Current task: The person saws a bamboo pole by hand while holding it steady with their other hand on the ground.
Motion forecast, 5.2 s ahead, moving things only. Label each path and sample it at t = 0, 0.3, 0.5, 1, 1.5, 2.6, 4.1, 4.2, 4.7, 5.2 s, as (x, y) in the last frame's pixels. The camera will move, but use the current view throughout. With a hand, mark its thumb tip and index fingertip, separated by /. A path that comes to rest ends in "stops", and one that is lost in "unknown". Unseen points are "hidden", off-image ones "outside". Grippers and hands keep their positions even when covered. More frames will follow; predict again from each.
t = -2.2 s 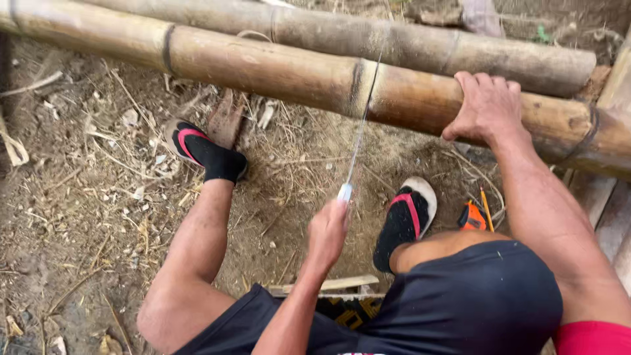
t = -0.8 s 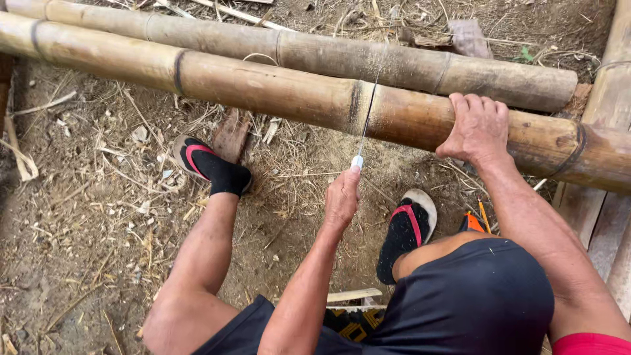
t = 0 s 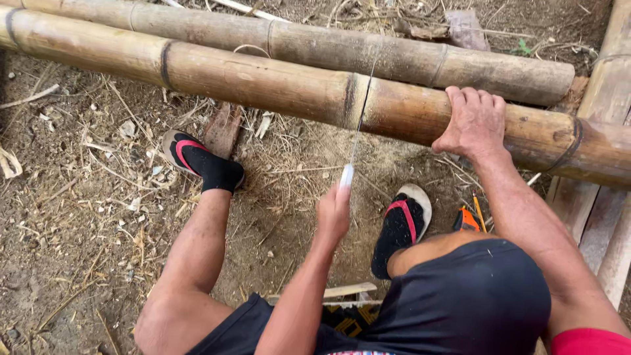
hand saw with white handle: (355, 146) (350, 171) (332, 237) (355, 162) (358, 135) (334, 230) (335, 222) (347, 173) (336, 228) (354, 131)
left hand: (345, 184)/(349, 192) (333, 218)/(341, 230) (318, 288)/(321, 272) (338, 211)/(344, 211) (350, 173)/(342, 166) (319, 278)/(328, 272) (319, 266)/(328, 267) (335, 222)/(342, 230) (323, 287)/(320, 268) (345, 160)/(352, 175)
right hand: (435, 153)/(451, 92) (437, 154)/(450, 93) (435, 153)/(451, 90) (437, 156)/(452, 95) (439, 146)/(451, 87) (434, 154)/(450, 94) (433, 152)/(448, 93) (431, 151)/(446, 94) (433, 154)/(450, 93) (456, 105)/(472, 93)

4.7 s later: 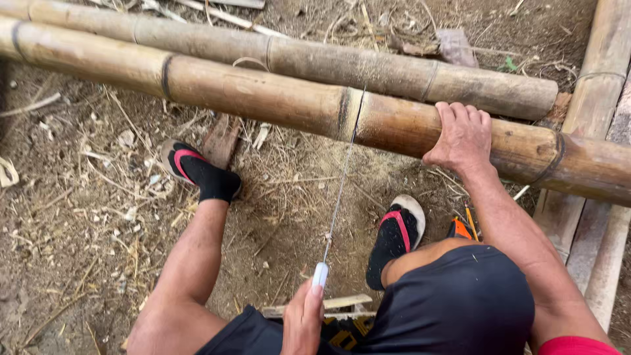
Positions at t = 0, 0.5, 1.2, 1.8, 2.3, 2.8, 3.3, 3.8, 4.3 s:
hand saw with white handle: (331, 232) (349, 137) (340, 162) (340, 167) (331, 208) (329, 221) (344, 151) (343, 142) (346, 147)
long glossy yellow-brown bamboo pole: (305, 107) (304, 100) (295, 123) (296, 126) (297, 124) (298, 127) (296, 120) (300, 122) (303, 130)
dull grey-tan bamboo pole: (326, 63) (326, 63) (326, 63) (326, 63) (326, 63) (326, 63) (326, 63) (314, 52) (324, 49)
left hand: (319, 289)/(317, 271) (341, 166)/(348, 180) (330, 195)/(338, 203) (334, 200)/(338, 209) (316, 261)/(324, 268) (312, 278)/(321, 289) (332, 184)/(339, 201) (330, 180)/(336, 178) (337, 175)/(337, 171)
right hand: (426, 159)/(440, 101) (447, 112)/(462, 100) (517, 140)/(527, 149) (512, 144)/(515, 153) (511, 136)/(519, 148) (514, 148)/(518, 158) (517, 134)/(523, 144) (415, 102)/(412, 74) (400, 92)/(415, 72)

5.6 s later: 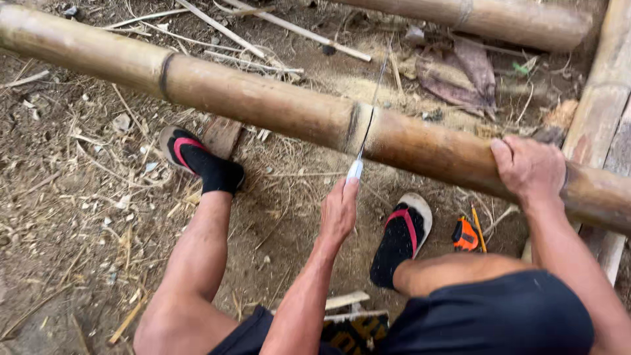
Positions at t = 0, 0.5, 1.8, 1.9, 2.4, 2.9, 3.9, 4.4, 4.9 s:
hand saw with white handle: (363, 146) (348, 214) (348, 225) (354, 180) (336, 263) (352, 216) (360, 170) (334, 272) (355, 197)
left hand: (351, 178)/(353, 184) (334, 267)/(334, 252) (332, 282)/(340, 286) (346, 218)/(352, 232) (320, 319)/(326, 308) (333, 276)/(340, 287) (345, 212)/(353, 231) (321, 335)/(323, 319) (336, 249)/(342, 263)

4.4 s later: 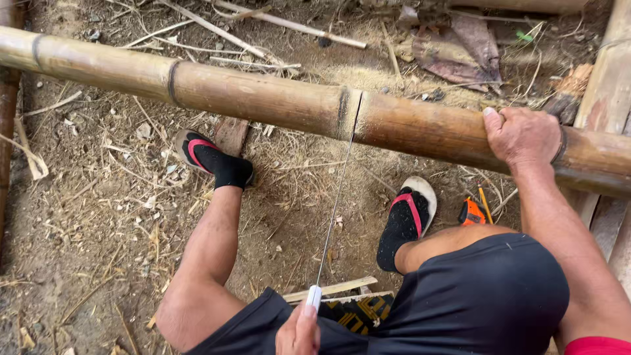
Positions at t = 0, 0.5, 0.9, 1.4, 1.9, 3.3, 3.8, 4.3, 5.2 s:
hand saw with white handle: (325, 248) (343, 179) (346, 153) (321, 255) (342, 177) (340, 182) (347, 154) (340, 191) (354, 123)
left hand: (312, 303)/(318, 291) (326, 227)/(336, 241) (337, 189)/(346, 207) (303, 307)/(311, 293) (325, 224)/(333, 240) (323, 227)/(332, 242) (338, 186)/(343, 199) (329, 240)/(322, 218) (344, 149)/(344, 141)
right hand: (489, 114)/(503, 128) (489, 115)/(501, 122) (481, 112)/(497, 124) (485, 108)/(501, 122) (486, 118)/(502, 133) (488, 112)/(501, 131) (486, 105)/(492, 113) (483, 108)/(496, 121) (488, 102)/(497, 113)

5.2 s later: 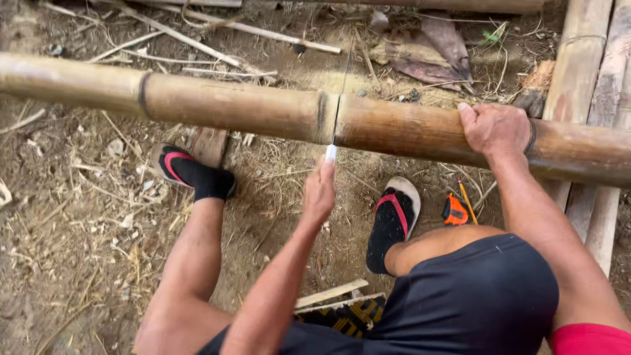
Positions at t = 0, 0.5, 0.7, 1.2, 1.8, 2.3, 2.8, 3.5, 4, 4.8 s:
hand saw with white handle: (334, 131) (330, 141) (319, 199) (331, 132) (328, 147) (310, 242) (317, 219) (316, 200) (327, 142) (329, 145)
left hand: (326, 158)/(325, 150) (320, 173)/(323, 164) (304, 254)/(303, 234) (325, 162)/(324, 161) (319, 182)/(319, 175) (293, 306)/(294, 284) (303, 277)/(306, 257) (303, 253)/(309, 240) (315, 176)/(325, 177) (319, 176)/(317, 167)

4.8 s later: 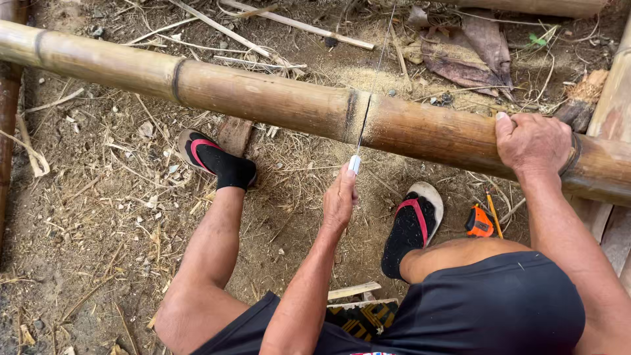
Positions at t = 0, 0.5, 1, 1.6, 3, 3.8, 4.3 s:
hand saw with white handle: (360, 141) (345, 193) (362, 129) (358, 141) (354, 158) (360, 144) (361, 141)
left hand: (348, 172)/(345, 162) (326, 248)/(328, 231) (351, 161)/(358, 175) (344, 173)/(354, 183) (339, 199)/(339, 186) (352, 170)/(346, 161) (347, 180)/(353, 172)

